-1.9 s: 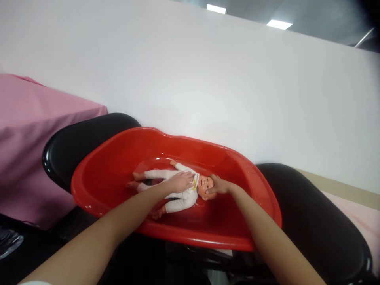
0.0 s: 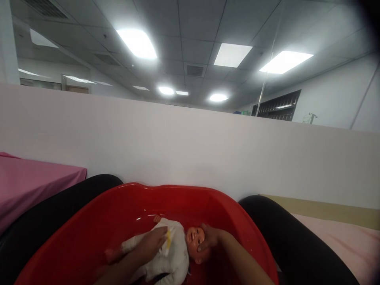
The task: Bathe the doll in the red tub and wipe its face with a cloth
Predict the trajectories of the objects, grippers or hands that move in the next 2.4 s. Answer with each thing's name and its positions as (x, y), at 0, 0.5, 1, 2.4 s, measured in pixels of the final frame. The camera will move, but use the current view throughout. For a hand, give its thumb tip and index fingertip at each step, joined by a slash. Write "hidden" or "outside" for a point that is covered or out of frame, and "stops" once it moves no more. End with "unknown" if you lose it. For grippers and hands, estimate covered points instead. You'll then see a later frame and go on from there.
white patterned washcloth: (167, 240) (166, 238) (166, 236) (156, 232)

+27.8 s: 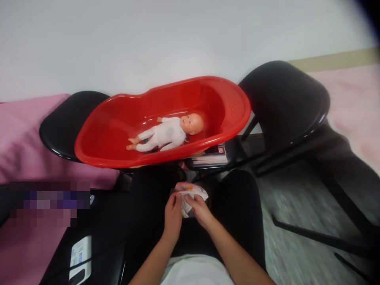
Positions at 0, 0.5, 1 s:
white patterned washcloth: (191, 196) (167, 201) (164, 205)
left hand: (181, 195)/(184, 194) (138, 196)/(141, 196) (137, 205)/(138, 201)

